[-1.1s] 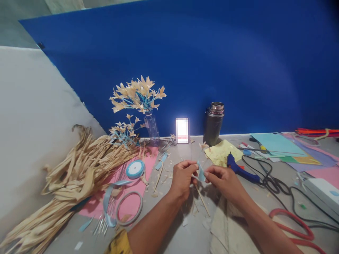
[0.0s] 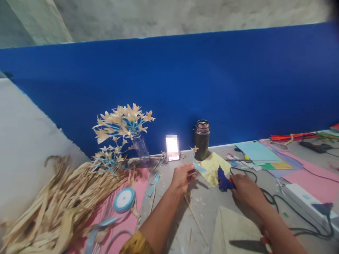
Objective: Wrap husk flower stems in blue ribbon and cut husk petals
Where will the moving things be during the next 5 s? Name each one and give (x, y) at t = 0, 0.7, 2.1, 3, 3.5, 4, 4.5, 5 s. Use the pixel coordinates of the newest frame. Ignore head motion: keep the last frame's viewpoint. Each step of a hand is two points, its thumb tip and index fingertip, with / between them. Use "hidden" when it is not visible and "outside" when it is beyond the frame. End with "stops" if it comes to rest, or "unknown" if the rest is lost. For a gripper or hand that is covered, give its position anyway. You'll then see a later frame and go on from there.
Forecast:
husk flower with blue ribbon stem: (194, 162) (199, 163) (199, 166) (199, 167) (205, 162) (198, 175) (206, 181) (207, 177)
blue hot glue gun: (225, 182) (229, 170) (215, 173) (224, 171) (223, 178) (217, 173) stops
left hand: (194, 166)/(193, 165) (199, 166)/(198, 166) (197, 170)/(199, 169) (197, 170)/(199, 169) (204, 166)/(202, 167) (197, 187)/(195, 185) (206, 193)/(204, 191) (207, 191)/(200, 192)
right hand: (236, 187)/(230, 179) (228, 176)/(227, 176) (216, 176)/(220, 186) (224, 174)/(232, 187) (230, 177)/(228, 173) (210, 175)/(209, 181) (203, 181)/(204, 183) (208, 178)/(204, 182)

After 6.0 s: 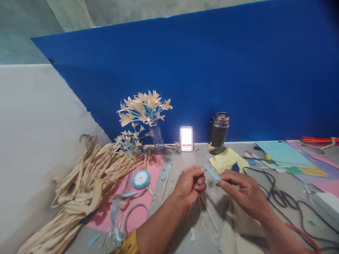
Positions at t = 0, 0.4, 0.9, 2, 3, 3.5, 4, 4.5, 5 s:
husk flower with blue ribbon stem: (207, 161) (219, 169) (226, 176) (235, 167) (234, 167) (230, 172) (223, 174) (226, 175) (230, 178)
left hand: (207, 170)/(201, 170) (218, 180)/(212, 180) (224, 187)/(218, 188) (226, 192)/(221, 192) (196, 180)/(199, 181) (217, 183)/(221, 187) (222, 191)/(216, 193) (217, 194)/(216, 195) (228, 209)/(220, 208)
right hand: (221, 181)/(222, 186) (224, 172)/(222, 173) (219, 179)/(223, 187) (228, 165)/(230, 173) (229, 168)/(229, 176) (222, 174)/(226, 185) (223, 177)/(219, 183) (221, 180)/(219, 183) (224, 185)/(223, 187)

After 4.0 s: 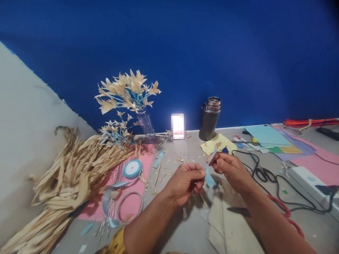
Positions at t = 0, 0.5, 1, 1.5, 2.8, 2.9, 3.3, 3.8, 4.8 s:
husk flower with blue ribbon stem: (213, 158) (215, 159) (219, 161) (229, 154) (217, 160) (218, 158) (222, 164) (214, 158) (212, 159)
left hand: (211, 173)/(205, 176) (206, 177)/(205, 177) (216, 189)/(209, 189) (210, 202)/(209, 195) (193, 168)/(195, 174) (195, 169)/(196, 174) (212, 183)/(201, 182) (193, 171)/(195, 177) (202, 170)/(198, 175)
right hand: (212, 160)/(209, 166) (211, 164)/(209, 167) (214, 168)/(212, 170) (223, 158)/(221, 160) (212, 165)/(209, 162) (211, 163)/(210, 163) (219, 171)/(216, 175) (209, 173)/(203, 162) (205, 164)/(205, 167)

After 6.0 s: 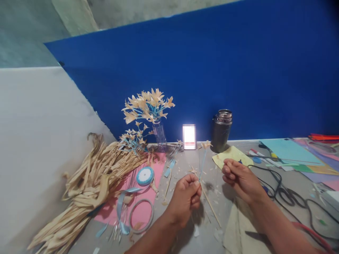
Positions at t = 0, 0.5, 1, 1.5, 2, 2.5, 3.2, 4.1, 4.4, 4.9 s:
husk flower with blue ribbon stem: (203, 162) (167, 158) (167, 169) (182, 175) (199, 172) (197, 174) (203, 175) (209, 173) (210, 180) (210, 189)
left hand: (202, 180)/(196, 184) (170, 179)/(164, 183) (169, 192)/(163, 196) (182, 197)/(178, 201) (197, 192)/(193, 199) (196, 191)/(193, 197) (200, 198)/(201, 204) (201, 199)/(202, 209) (193, 192)/(192, 198) (191, 190)/(197, 210)
right hand: (226, 163)/(224, 164) (218, 168)/(220, 172) (205, 196)/(206, 202) (197, 205)/(196, 211) (198, 188)/(199, 191) (195, 193)/(197, 192) (197, 192)/(202, 197) (202, 187)/(209, 195) (205, 188)/(205, 194) (210, 186)/(206, 186)

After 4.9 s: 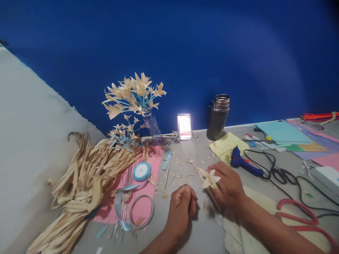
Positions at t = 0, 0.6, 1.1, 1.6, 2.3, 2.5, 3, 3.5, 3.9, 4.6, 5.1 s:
husk flower with blue ribbon stem: (209, 181) (195, 181) (185, 177) (161, 161) (178, 165) (178, 165) (187, 158) (212, 138) (191, 161) (170, 133) (171, 143)
left hand: (190, 185)/(196, 203) (200, 187)/(199, 184) (194, 183)/(194, 187) (165, 166)/(163, 172) (184, 176)/(187, 177) (190, 181)/(186, 186) (187, 190)/(190, 200) (186, 201)/(184, 215) (194, 178)/(198, 181) (171, 145)/(173, 145) (190, 145)/(194, 145)
right hand: (209, 178)/(205, 179) (203, 183)/(201, 187) (199, 186)/(200, 189) (196, 194)/(198, 200) (194, 195)/(198, 202) (194, 197)/(198, 205) (198, 192)/(198, 199) (215, 174)/(211, 175) (195, 189)/(197, 197) (202, 180)/(200, 185) (205, 176)/(203, 180)

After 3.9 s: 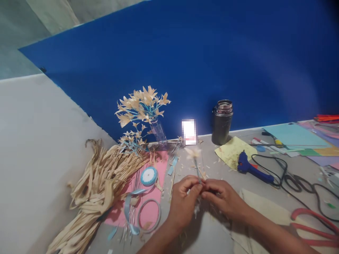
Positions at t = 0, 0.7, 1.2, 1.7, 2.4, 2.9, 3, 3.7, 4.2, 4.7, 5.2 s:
husk flower with blue ribbon stem: (197, 166) (176, 138) (177, 148) stops
husk flower with bare wire stem: (201, 145) (201, 145) (201, 145) (199, 139) (209, 137) (212, 156) (215, 163) (210, 168) (237, 133) (222, 137) (212, 139)
left hand: (198, 182)/(203, 185) (176, 150)/(178, 150) (195, 149)/(199, 150) (200, 145)/(201, 146) (215, 140)/(209, 143) (214, 158)/(216, 164) (217, 163)/(221, 166) (210, 172)/(211, 173) (192, 176)/(196, 185) (215, 189)/(210, 173) (171, 183)/(172, 192)
right hand: (201, 193)/(202, 201) (207, 185)/(206, 190) (211, 181)/(209, 186) (211, 180)/(210, 183) (211, 168)/(209, 171) (211, 170)/(212, 175) (212, 169)/(212, 175) (205, 185)/(206, 189) (222, 161)/(222, 163) (219, 164)/(220, 166) (218, 164)/(217, 167)

